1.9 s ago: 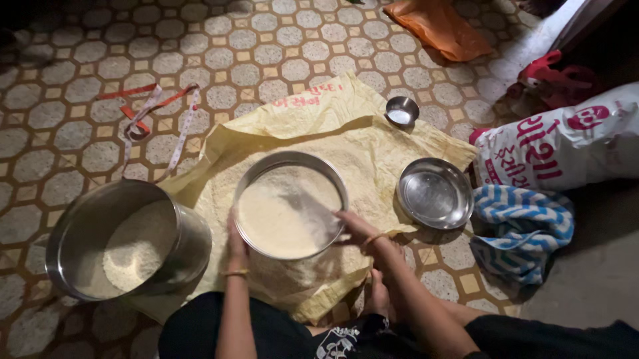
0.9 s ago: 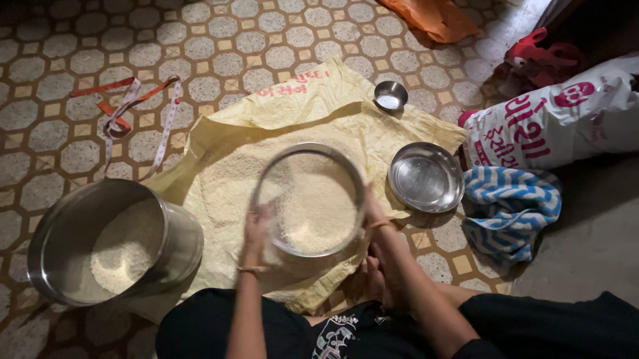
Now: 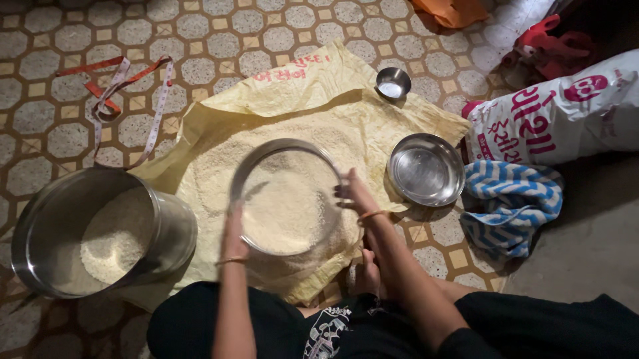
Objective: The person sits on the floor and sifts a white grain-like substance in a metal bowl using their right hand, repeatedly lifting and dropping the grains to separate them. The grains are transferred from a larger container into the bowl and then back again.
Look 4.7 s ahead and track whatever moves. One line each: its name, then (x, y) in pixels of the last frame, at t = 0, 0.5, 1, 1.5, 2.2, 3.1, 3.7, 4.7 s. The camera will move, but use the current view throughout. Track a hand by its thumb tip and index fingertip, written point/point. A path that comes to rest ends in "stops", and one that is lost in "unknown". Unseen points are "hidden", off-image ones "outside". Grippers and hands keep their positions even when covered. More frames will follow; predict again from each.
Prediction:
round metal sieve with grains: (288, 197) (272, 205) (289, 198) (313, 203) (314, 211) (321, 215) stops
left hand: (244, 204)/(237, 201) (218, 202)/(224, 200) (237, 203)/(235, 196) (266, 203)/(265, 198) (264, 204)/(263, 196) (271, 206)/(270, 191) (274, 209)/(270, 190) (277, 212)/(274, 190)
right hand: (355, 170)/(339, 178) (335, 183)/(325, 188) (351, 178)/(345, 182) (361, 179)/(357, 182) (355, 195)/(359, 188) (298, 208)/(305, 196) (300, 232)/(292, 225) (331, 192)/(324, 184)

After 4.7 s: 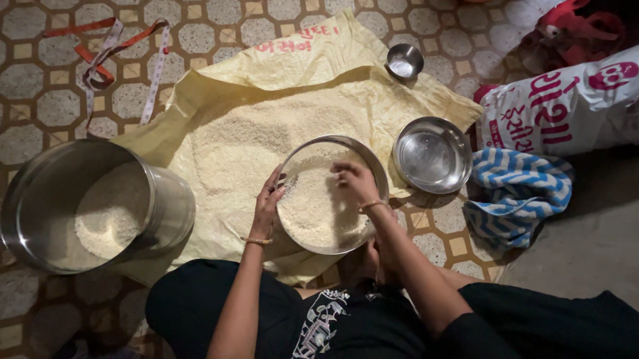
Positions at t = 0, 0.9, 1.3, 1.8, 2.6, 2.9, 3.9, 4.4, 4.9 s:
left hand: (282, 190)/(280, 167) (282, 188)/(280, 168) (282, 188)/(280, 167) (283, 189)/(280, 167) (282, 187)/(278, 165) (284, 187)/(279, 165) (267, 183)/(278, 165) (283, 191)/(279, 166) (276, 185)/(279, 167)
right hand: (338, 173)/(331, 165) (346, 169)/(351, 166) (334, 168)/(334, 166) (347, 157)/(350, 157) (335, 166)/(349, 151) (294, 201)/(297, 181) (291, 216)/(289, 212) (308, 165)/(304, 168) (337, 171)/(334, 163)

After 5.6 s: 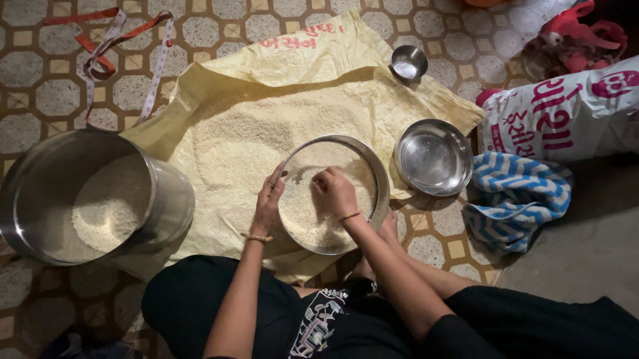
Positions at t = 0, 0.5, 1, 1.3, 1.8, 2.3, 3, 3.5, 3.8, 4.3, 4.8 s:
right hand: (313, 184)/(315, 182) (334, 177)/(334, 173) (313, 184)/(316, 183) (339, 171)/(341, 167) (418, 145)/(422, 139) (298, 217)/(290, 215) (330, 198)/(322, 196) (357, 187)/(349, 184) (361, 177)/(350, 167) (360, 176)/(350, 170) (346, 189)/(338, 187)

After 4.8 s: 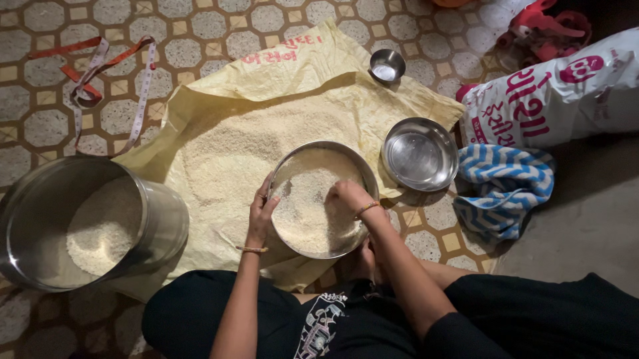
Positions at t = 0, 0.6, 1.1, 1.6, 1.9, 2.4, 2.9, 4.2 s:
left hand: (277, 198)/(271, 174) (277, 199)/(270, 174) (277, 198)/(271, 175) (274, 195)/(271, 176) (265, 193)/(272, 176) (274, 197)/(271, 174) (276, 205)/(272, 174) (277, 206)/(272, 172)
right hand: (337, 195)/(329, 194) (303, 217)/(297, 215) (342, 177)/(334, 167) (313, 192)/(306, 185) (286, 224)/(281, 224) (326, 196)/(321, 199) (335, 190)/(331, 197) (307, 205)/(298, 196)

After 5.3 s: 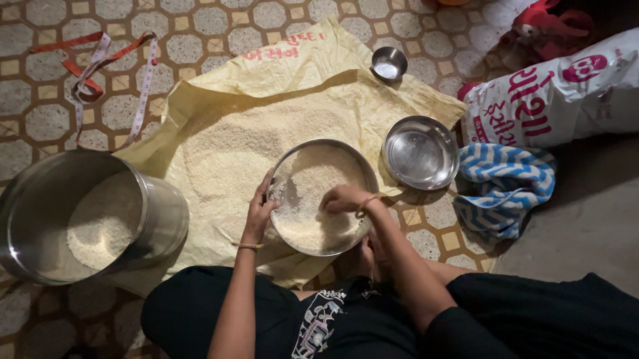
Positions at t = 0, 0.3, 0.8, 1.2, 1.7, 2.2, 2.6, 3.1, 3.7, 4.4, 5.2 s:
right hand: (325, 207)/(320, 206) (325, 172)/(321, 162) (350, 195)/(346, 196) (352, 210)/(357, 209) (338, 192)/(334, 191) (325, 186)/(322, 184) (304, 209)/(300, 208) (303, 237)/(296, 237) (334, 179)/(324, 165) (314, 208)/(307, 205) (325, 217)/(332, 222)

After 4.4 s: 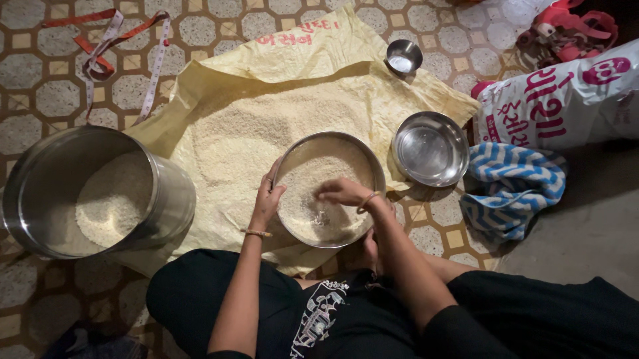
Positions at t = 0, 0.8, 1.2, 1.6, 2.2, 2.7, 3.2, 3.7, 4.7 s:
right hand: (321, 199)/(314, 195) (331, 208)/(338, 214) (328, 226)/(345, 228) (312, 187)/(310, 167) (309, 228)/(310, 228) (318, 167)/(317, 151) (350, 162)/(354, 153) (294, 217)/(293, 201) (316, 173)/(324, 152)

